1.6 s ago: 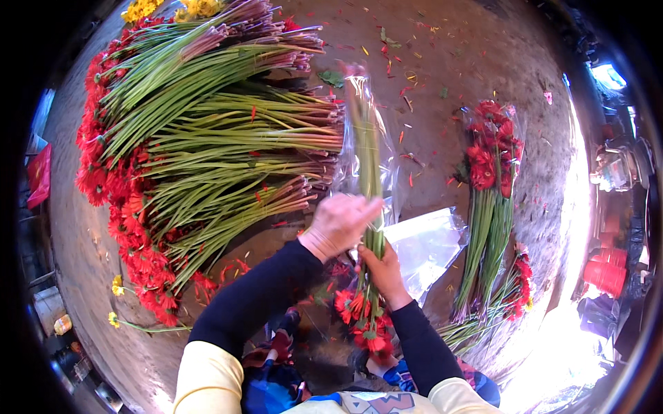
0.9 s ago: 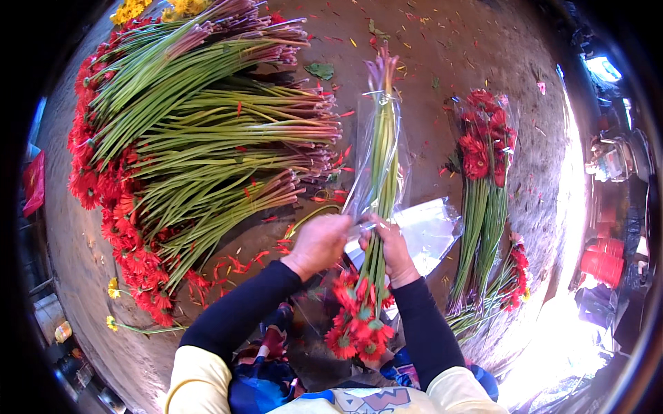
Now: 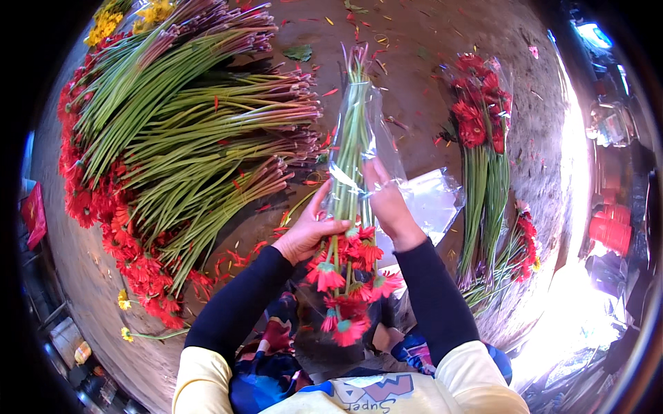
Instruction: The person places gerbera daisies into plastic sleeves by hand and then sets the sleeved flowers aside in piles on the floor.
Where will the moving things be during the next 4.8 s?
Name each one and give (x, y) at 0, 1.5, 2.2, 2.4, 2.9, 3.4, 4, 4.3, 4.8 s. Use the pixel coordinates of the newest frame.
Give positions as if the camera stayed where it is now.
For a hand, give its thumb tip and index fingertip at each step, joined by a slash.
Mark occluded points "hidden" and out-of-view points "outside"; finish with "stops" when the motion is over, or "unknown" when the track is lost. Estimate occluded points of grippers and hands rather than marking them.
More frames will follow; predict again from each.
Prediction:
bunch of red gerbera daisies: (350, 212) (318, 264) (295, 342) (268, 346) (210, 267) (295, 136) (378, 183) (388, 183) (371, 182)
clear plastic sleeve: (357, 160) (333, 177) (294, 274) (276, 290) (226, 250) (317, 136) (376, 184) (385, 187) (378, 189)
left hand: (349, 223)/(337, 182) (253, 248)/(242, 242) (206, 359)/(196, 354) (200, 350)/(188, 342) (136, 291)/(138, 279) (227, 182)/(222, 153) (340, 221)/(337, 216) (344, 230)/(341, 214) (358, 190)/(360, 175)
right hand: (363, 171)/(373, 151) (449, 297)/(438, 289) (383, 383)/(393, 387) outside (284, 183)/(283, 160) (398, 232)/(399, 206) (416, 268)/(416, 264) (426, 268)/(423, 270) (416, 269)/(429, 256)

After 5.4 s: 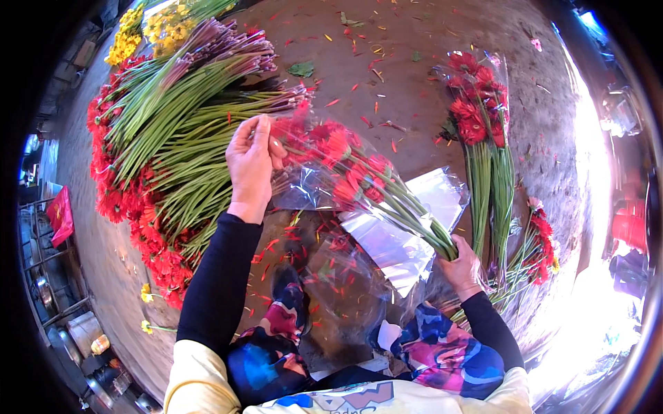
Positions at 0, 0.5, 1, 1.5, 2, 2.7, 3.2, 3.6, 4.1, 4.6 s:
bunch of red gerbera daisies: (371, 184) (389, 186) (392, 186) (375, 191) (494, 134) (461, 146) stops
clear plastic sleeve: (347, 174) (374, 172) (364, 162) (351, 172) (487, 102) (442, 118) stops
clear plastic sleeve: hidden hidden hidden hidden hidden hidden hidden (403, 222) (374, 232) (341, 210)
left hand: (265, 118)/(273, 120) (309, 202)/(312, 194) (276, 172)/(278, 156) (288, 116)/(289, 120) (380, 182)/(379, 174) (362, 256)/(360, 251) (333, 263)/(330, 258) (322, 268)/(320, 264) (337, 240)/(353, 234) (311, 220)/(309, 220)
right hand: (439, 253)/(451, 239) (440, 276)/(440, 268) (447, 261)/(451, 244) (445, 262)/(455, 243) (505, 209)/(530, 197) (385, 250)/(387, 246) (384, 250)/(388, 244) (391, 237)/(394, 239) (397, 233)/(404, 227) (396, 193)/(393, 195)

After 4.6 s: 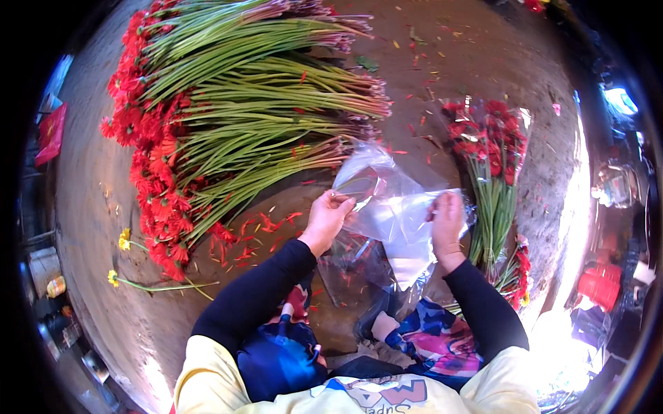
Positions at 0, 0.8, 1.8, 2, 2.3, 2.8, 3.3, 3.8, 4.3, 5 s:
bunch of red gerbera daisies: hidden hidden (240, 194) (243, 213) (236, 213) (238, 212) (244, 209) (254, 203) (289, 229) (294, 229)
clear plastic sleeve: (388, 197) (391, 201) (393, 176) (399, 171) (387, 176) (372, 180) (380, 171) (403, 180) (403, 181) (402, 166)
left hand: (356, 199)/(353, 199) (342, 203)/(332, 215) (284, 188)/(280, 175) (290, 210)/(291, 199) (284, 201)/(273, 190) (301, 206)/(307, 199) (272, 248)/(262, 237) (295, 201)/(290, 185) (371, 224)/(362, 204) (365, 222)/(352, 212)
right hand: (440, 195)/(435, 197) (456, 173)/(450, 171) (429, 175)/(431, 169) (443, 174)/(447, 176) (419, 181)/(423, 181) (401, 183)/(405, 184) (411, 175)/(415, 176) (436, 176)/(439, 178) (423, 174)/(424, 173) (406, 172)/(419, 164)

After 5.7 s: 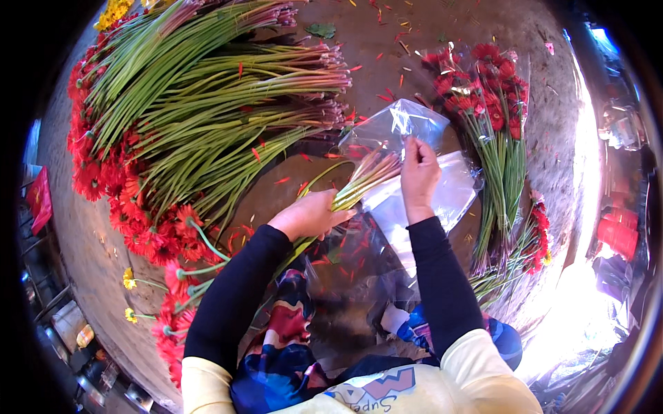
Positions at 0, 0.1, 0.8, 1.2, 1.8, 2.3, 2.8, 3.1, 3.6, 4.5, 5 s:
bunch of red gerbera daisies: (285, 243) (286, 242) (304, 231) (301, 213) (320, 209) (345, 178) (385, 137) (378, 149) (371, 149) (370, 143) (330, 127)
clear plastic sleeve: (396, 135) (393, 144) (392, 119) (379, 120) (400, 101) (418, 75) (421, 25) (361, 30) (346, 27) (349, 45) (287, 34)
left hand: (353, 214)/(340, 212) (353, 216)/(337, 211) (348, 190)/(336, 181) (348, 161)/(323, 141) (375, 154)/(339, 137) (359, 75)/(355, 25) (354, 86)/(350, 77) (339, 43)/outside (335, 97)/(338, 61) (360, 181)/(324, 95) (351, 121)/(331, 82)
right hand: (406, 141)/(406, 140) (408, 139)/(410, 143) (352, 176)/(355, 165) (329, 198)/(335, 192) (307, 202)/(325, 171) (334, 170)/(345, 158) (389, 90)/(397, 81) (368, 116)/(383, 97) (358, 125)/(379, 96) (350, 120)/(366, 88) (352, 176)/(365, 106)

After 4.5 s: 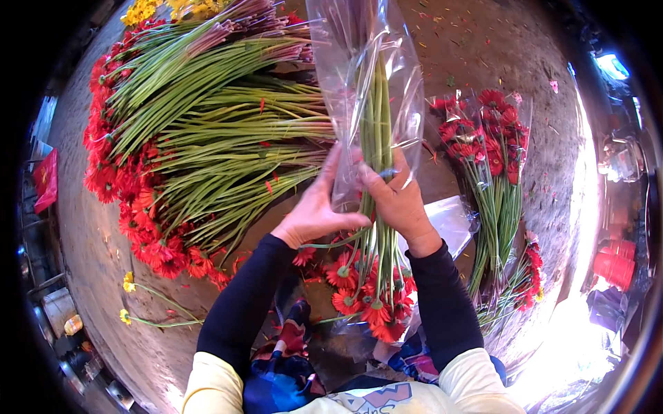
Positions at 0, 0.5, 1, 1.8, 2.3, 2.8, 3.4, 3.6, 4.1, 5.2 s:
bunch of red gerbera daisies: (378, 191) (344, 175) (362, 175) (358, 164) (364, 184) (329, 182) (331, 193) (340, 208) (422, 257) (457, 262)
clear plastic sleeve: (368, 98) (314, 84) (327, 99) (344, 151) (357, 154) (332, 147) (329, 173) (337, 192) (431, 218) (461, 225)
left hand: (367, 227)/(341, 143) (364, 173)/(349, 134) (317, 184)/(293, 156) (367, 251)/(377, 240) (344, 184)/(336, 144) (341, 172)/(344, 169) (354, 242)/(346, 203) (364, 263)/(362, 224) (445, 291)/(450, 291) (445, 231)/(446, 230)
right hand: (363, 171)/(379, 139) (360, 222)/(377, 157) (361, 242)/(361, 219) (350, 224)/(353, 199) (351, 228)/(351, 202) (362, 259)/(362, 207) (349, 253)/(350, 224) (361, 261)/(365, 226) (430, 279)/(442, 245) (469, 313)/(452, 291)

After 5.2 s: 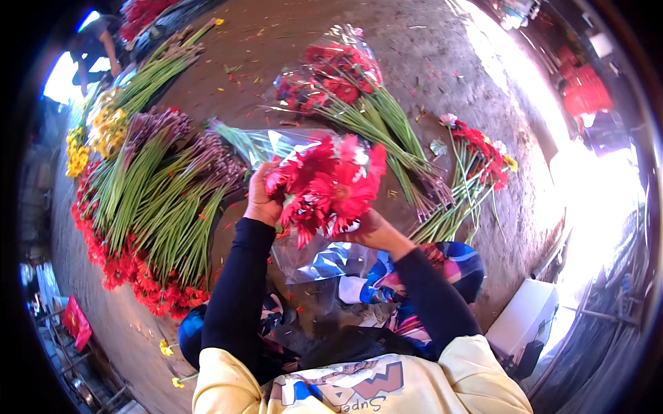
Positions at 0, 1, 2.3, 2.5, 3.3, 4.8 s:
bunch of red gerbera daisies: (306, 174) (318, 139) (262, 237) (263, 253) (114, 300) (229, 184)
clear plastic sleeve: (280, 150) (287, 127) (249, 207) (248, 222) (88, 241) (201, 188)
single short-stemmed red gerbera: (368, 171) (388, 148) (433, 159) stops
left hand: (274, 161)/(283, 160) (294, 127)/(303, 125) (217, 234)/(225, 229) (216, 237)/(219, 229) (84, 298)/(76, 288) (172, 223)/(164, 217)
right hand: (353, 204)/(333, 199) (406, 190)/(402, 197) (306, 217)/(310, 214) (296, 210)/(295, 212) (68, 157)/(85, 162) (303, 196)/(305, 184)

